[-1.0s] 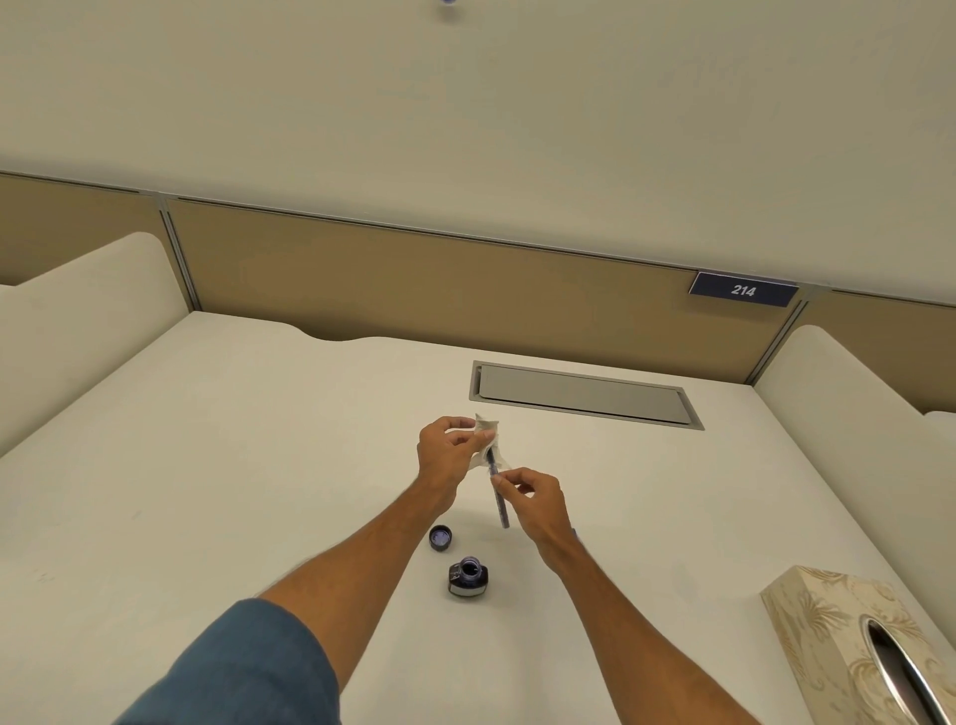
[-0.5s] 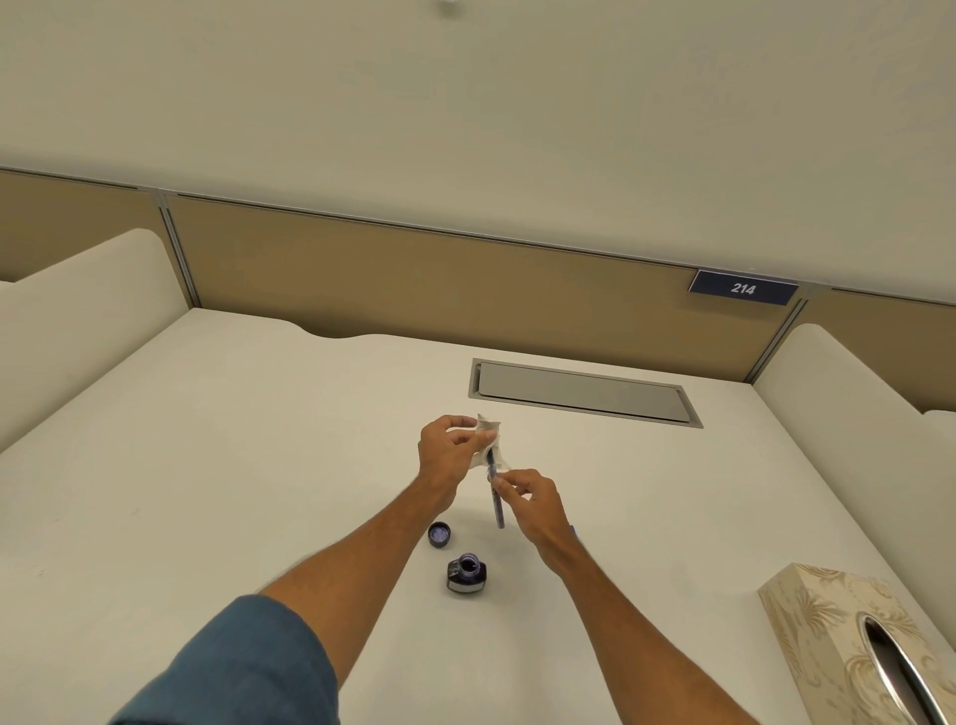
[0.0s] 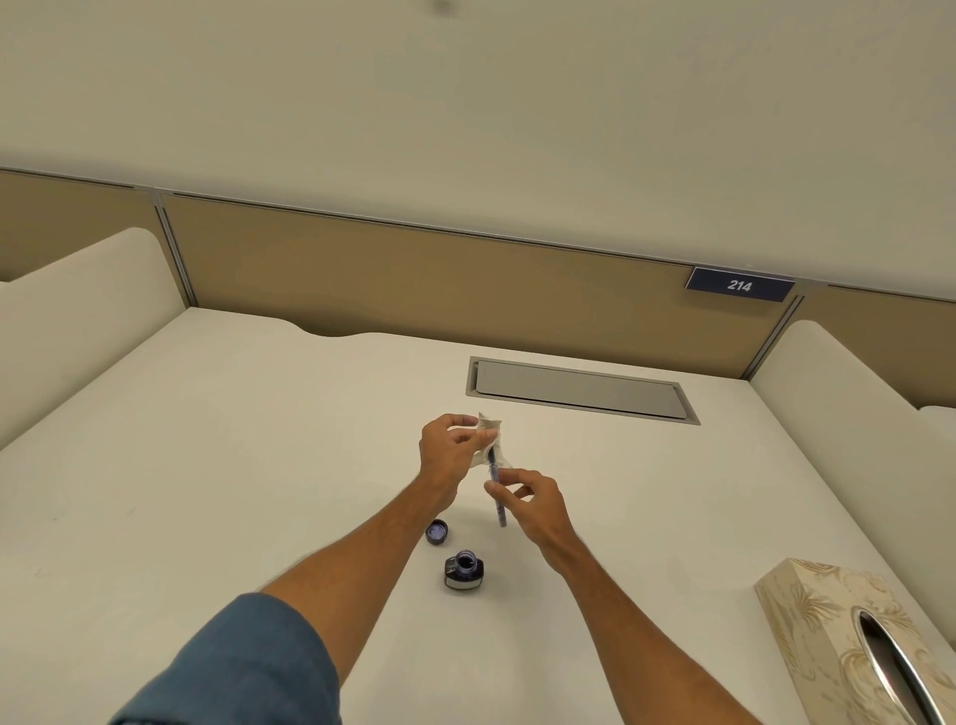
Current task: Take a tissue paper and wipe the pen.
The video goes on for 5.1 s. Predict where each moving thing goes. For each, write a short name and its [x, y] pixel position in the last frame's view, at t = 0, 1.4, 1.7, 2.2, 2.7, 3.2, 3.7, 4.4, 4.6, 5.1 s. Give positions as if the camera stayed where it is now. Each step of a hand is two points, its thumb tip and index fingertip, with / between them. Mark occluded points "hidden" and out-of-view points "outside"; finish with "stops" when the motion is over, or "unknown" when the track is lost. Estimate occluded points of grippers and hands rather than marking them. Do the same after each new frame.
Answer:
crumpled white tissue: [488, 441] [496, 444] [497, 444] [492, 443] [492, 441] [494, 448] [502, 458] [493, 494] [483, 497] [481, 498]
blue pen: [497, 489] [500, 488] [502, 488] [499, 487] [502, 485] [509, 493] [512, 505] [551, 563] [547, 571] [543, 571]
left hand: [495, 431]/[477, 426] [497, 433]/[469, 420] [496, 432]/[466, 422] [491, 432]/[456, 425] [494, 432]/[456, 427] [496, 441]/[461, 437] [503, 449]/[468, 445] [495, 482]/[462, 476] [485, 486]/[452, 479] [483, 486]/[451, 479]
right hand: [489, 482]/[494, 479] [498, 487]/[504, 493] [495, 485]/[499, 493] [492, 486]/[494, 494] [493, 486]/[500, 493] [499, 487]/[504, 496] [505, 501]/[508, 512] [551, 562]/[563, 569] stops

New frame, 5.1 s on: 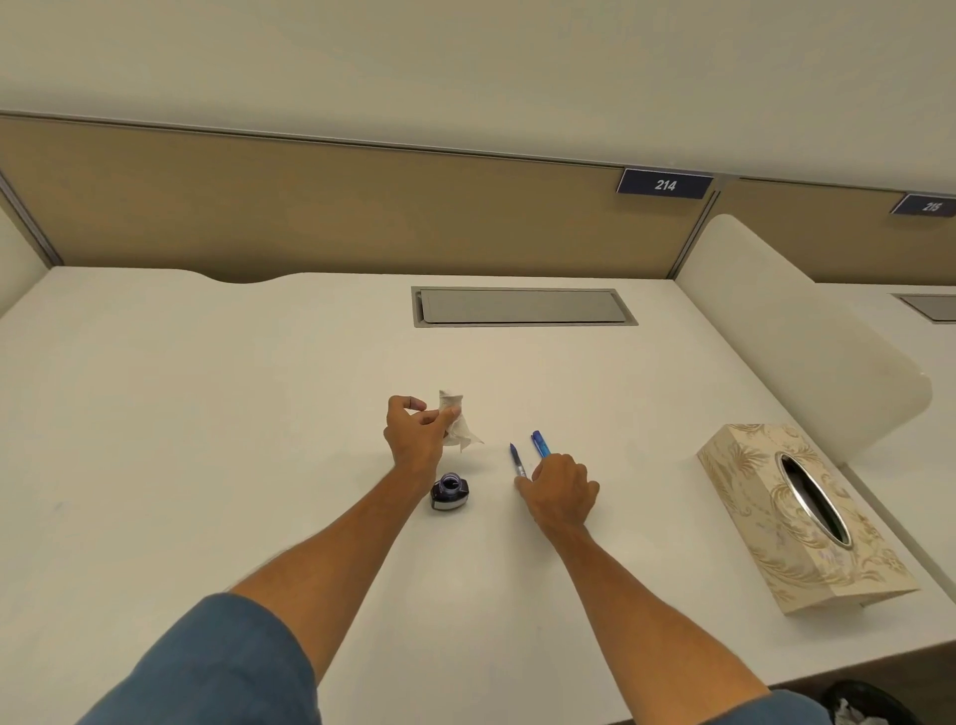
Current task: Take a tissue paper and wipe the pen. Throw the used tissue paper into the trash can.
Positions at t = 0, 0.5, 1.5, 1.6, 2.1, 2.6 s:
crumpled white tissue: [456, 422] [450, 424] [94, 648] outside outside outside
left hand: [456, 410]/[422, 409] [450, 411]/[428, 413] [29, 669]/[58, 651] outside outside outside
right hand: [524, 472]/[540, 475] [519, 422]/[521, 421] [71, 663]/[96, 646] outside outside outside

